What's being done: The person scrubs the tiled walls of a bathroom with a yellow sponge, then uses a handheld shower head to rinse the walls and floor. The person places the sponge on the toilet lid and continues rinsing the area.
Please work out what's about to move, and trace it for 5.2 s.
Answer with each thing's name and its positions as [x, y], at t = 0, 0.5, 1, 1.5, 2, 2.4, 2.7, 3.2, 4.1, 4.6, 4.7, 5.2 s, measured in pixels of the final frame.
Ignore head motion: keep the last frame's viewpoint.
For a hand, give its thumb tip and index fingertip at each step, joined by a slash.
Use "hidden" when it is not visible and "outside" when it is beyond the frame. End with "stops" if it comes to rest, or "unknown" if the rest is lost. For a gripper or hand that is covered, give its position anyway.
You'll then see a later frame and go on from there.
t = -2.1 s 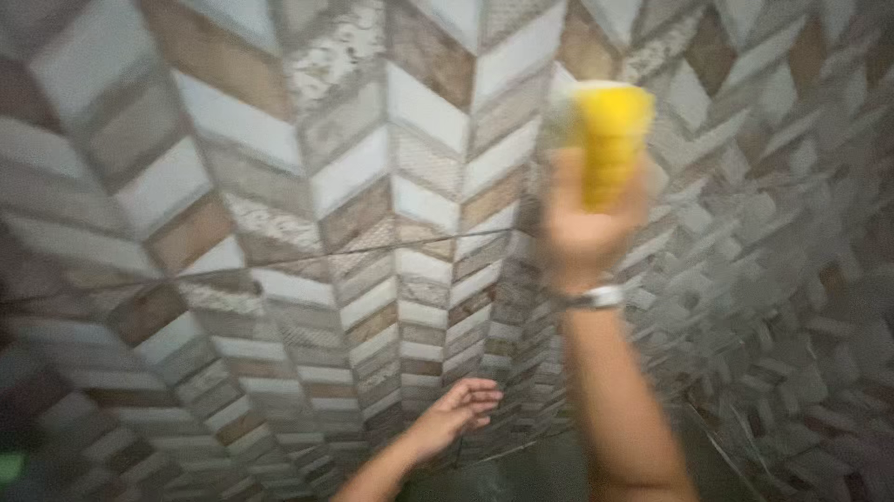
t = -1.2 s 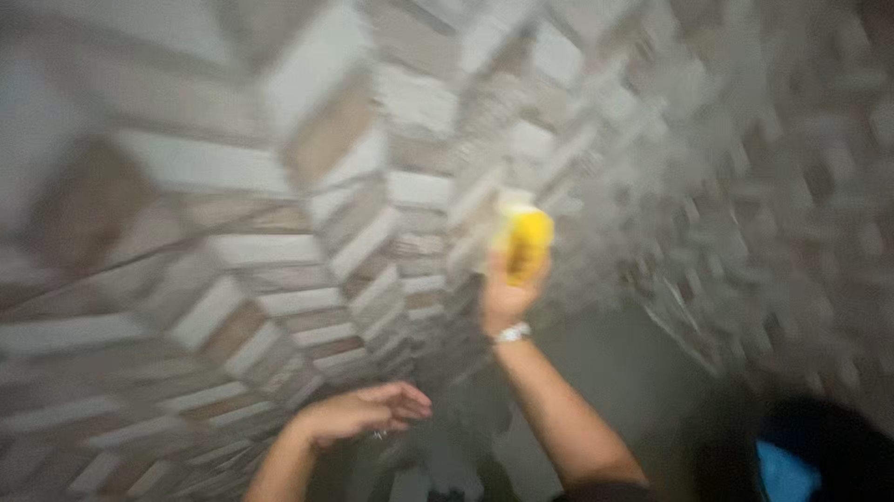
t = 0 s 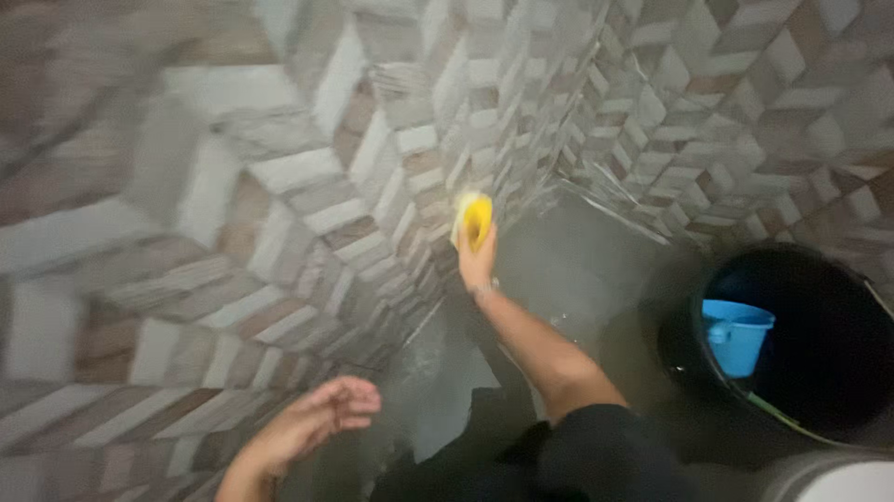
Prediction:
yellow scrub sponge with handle: [474, 222] [484, 192] [484, 123] outside outside outside outside outside outside outside outside [285, 52]
left hand: [346, 404]/[371, 390] [371, 402]/[391, 382] [376, 366]/[398, 357] [374, 354]/[400, 348] [350, 344]/[387, 341] [377, 352]/[397, 334] [375, 344]/[396, 329] [370, 346]/[394, 338] [373, 378]/[392, 362] [124, 404]/[39, 396] outside outside
right hand: [456, 237]/[467, 229] [474, 191]/[488, 189] [471, 126]/[486, 109] outside outside outside outside outside outside outside outside [281, 106]/[299, 64]

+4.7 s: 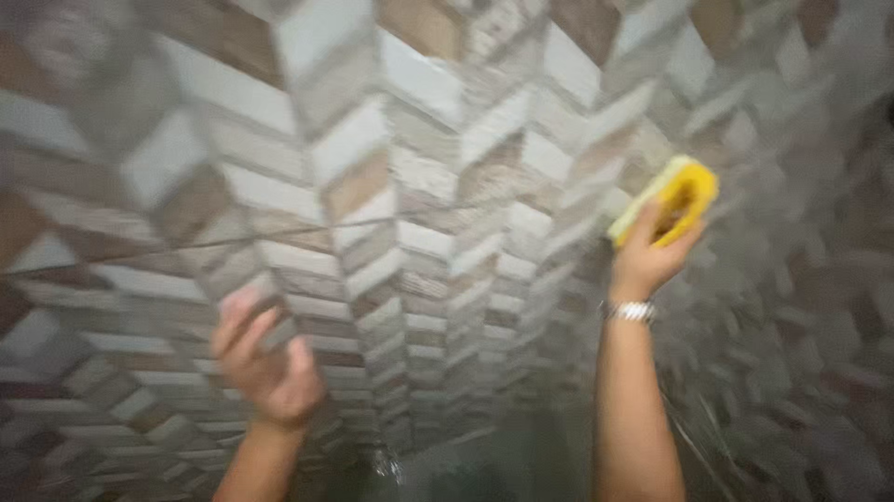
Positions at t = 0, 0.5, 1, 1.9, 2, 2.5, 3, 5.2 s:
yellow scrub sponge with handle: [669, 204] [591, 223] [551, 288] [410, 403] [407, 419] [419, 418] [510, 361] [648, 306]
left hand: [296, 343]/[271, 315] [179, 385]/[121, 364] [177, 373]/[134, 352] [318, 399]/[313, 382] [317, 390]/[312, 374] [309, 367]/[310, 365] [301, 364]/[305, 359] unknown
right hand: [644, 214]/[669, 209] [562, 242]/[591, 232] [526, 302]/[560, 295] [423, 409]/[418, 401] [422, 429]/[406, 418] [426, 423]/[430, 423] [501, 366]/[526, 354] [631, 308]/[655, 311]

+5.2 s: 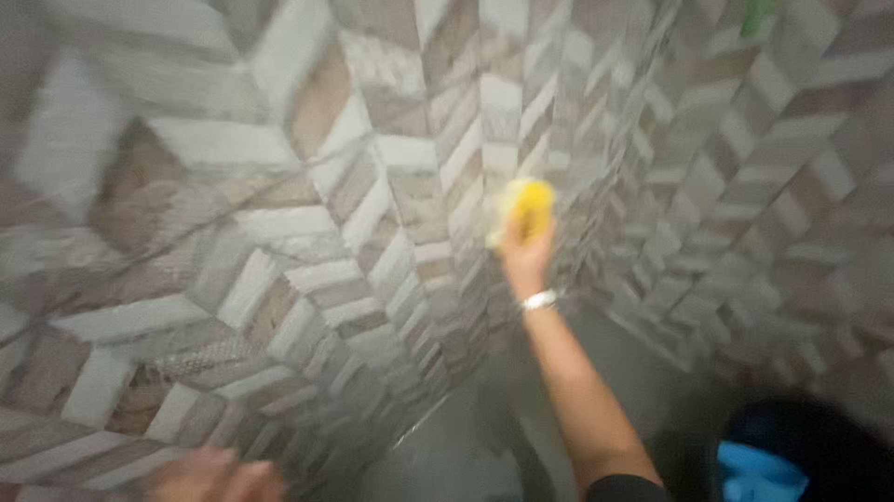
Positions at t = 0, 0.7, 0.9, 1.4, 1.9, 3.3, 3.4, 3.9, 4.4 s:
yellow scrub sponge with handle: [524, 211] [571, 140] [402, 195] [371, 220] [346, 216] [349, 138] [262, 203] outside [248, 72]
right hand: [508, 222]/[533, 211] [557, 139]/[587, 134] [440, 202]/[458, 173] [408, 219]/[416, 188] [408, 218]/[410, 186] [383, 155]/[383, 113] [287, 225]/[289, 186] [162, 71]/outside [257, 122]/[272, 65]

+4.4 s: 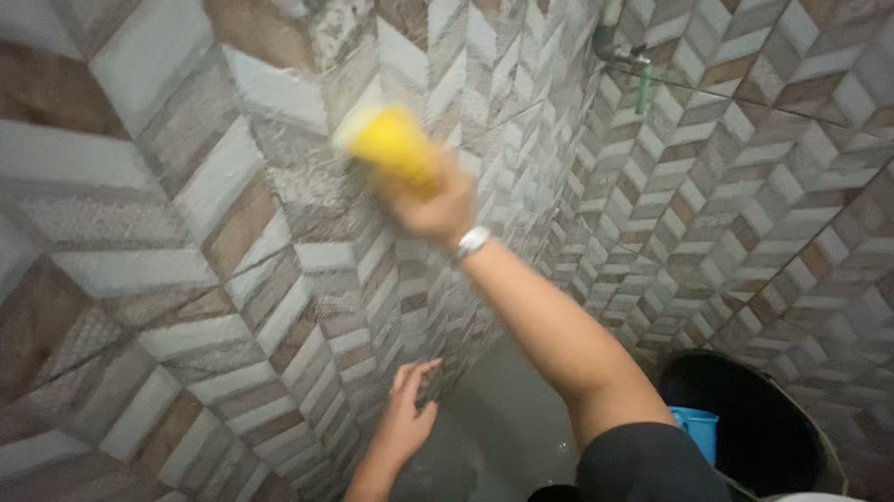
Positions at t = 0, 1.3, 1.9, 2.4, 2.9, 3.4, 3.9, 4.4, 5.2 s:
yellow scrub sponge with handle: [390, 146] [408, 365] [546, 302] [619, 235] [510, 259] [531, 310] [529, 303] [543, 268] [509, 319]
left hand: [430, 404]/[436, 361] [443, 460]/[468, 436] [432, 486]/[461, 459] outside/[484, 490] [434, 496]/[452, 458] [484, 435]/[497, 408] [473, 440]/[486, 416] [464, 436]/[481, 409] [480, 433]/[499, 406]
right hand: [388, 179]/[406, 143] [425, 362]/[428, 342] [545, 290]/[548, 299] [612, 227]/[606, 224] [510, 256]/[532, 246] [532, 296]/[556, 295] [527, 300]/[550, 300] [537, 275]/[566, 261] [504, 332]/[531, 324]

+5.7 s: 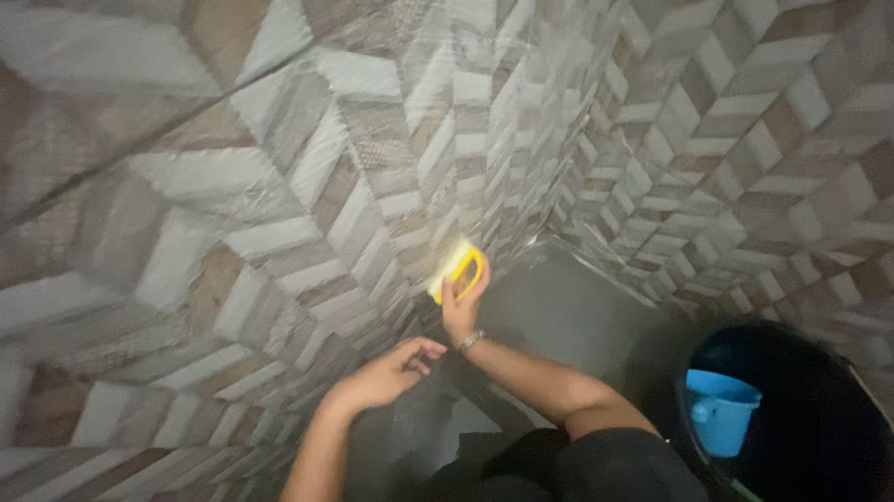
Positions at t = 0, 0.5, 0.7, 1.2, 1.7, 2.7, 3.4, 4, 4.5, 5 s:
yellow scrub sponge with handle: [458, 271] [451, 245] [455, 169] [486, 102] [491, 17] outside [456, 75] outside outside [425, 191]
left hand: [416, 379]/[443, 352] [397, 377]/[430, 349] [398, 384]/[430, 361] [416, 371]/[436, 362] [419, 366]/[438, 352] [423, 357]/[436, 361] [419, 377]/[442, 367] [419, 382]/[438, 371] [410, 373]/[433, 358] [405, 376]/[432, 342]
right hand: [447, 283]/[487, 263] [437, 263]/[461, 234] [439, 188]/[489, 147] [463, 117]/[515, 68] [467, 51]/outside outside [455, 120]/[478, 72] [481, 18]/outside [445, 15]/outside [429, 217]/[440, 187]

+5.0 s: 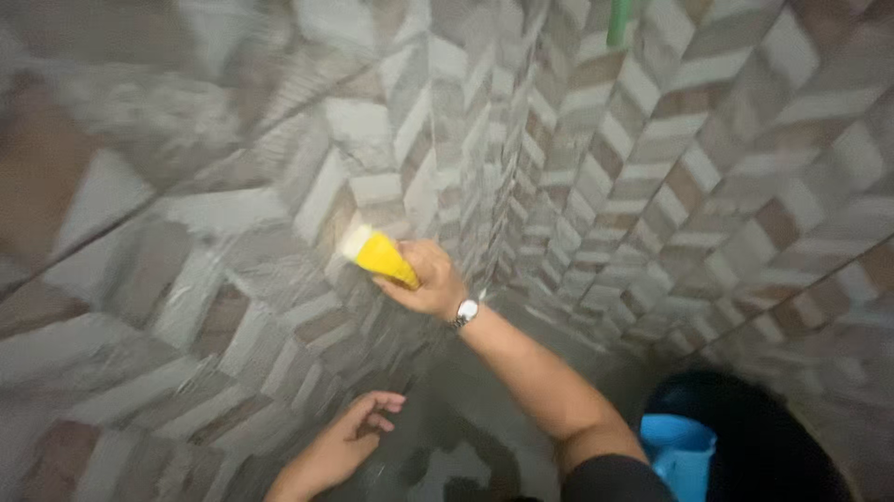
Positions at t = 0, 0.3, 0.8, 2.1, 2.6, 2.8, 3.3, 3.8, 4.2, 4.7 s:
yellow scrub sponge with handle: [377, 255] [377, 264] [417, 243] [448, 202] [350, 264] [258, 288] [197, 182] outside outside hidden
left hand: [376, 444]/[401, 403] [365, 451]/[391, 411] [365, 452]/[392, 413] [383, 446]/[405, 422] [388, 408]/[400, 394] [403, 414]/[413, 392] [423, 375]/[433, 347] [414, 370]/[427, 342] [415, 366]/[430, 337] [442, 331]/[452, 302]
right hand: [384, 279]/[392, 250] [396, 285]/[385, 250] [446, 245]/[433, 230] [438, 206]/[445, 187] [333, 288]/[349, 271] [261, 346]/[271, 325] [216, 252]/[220, 225] outside/[4, 180] outside unknown

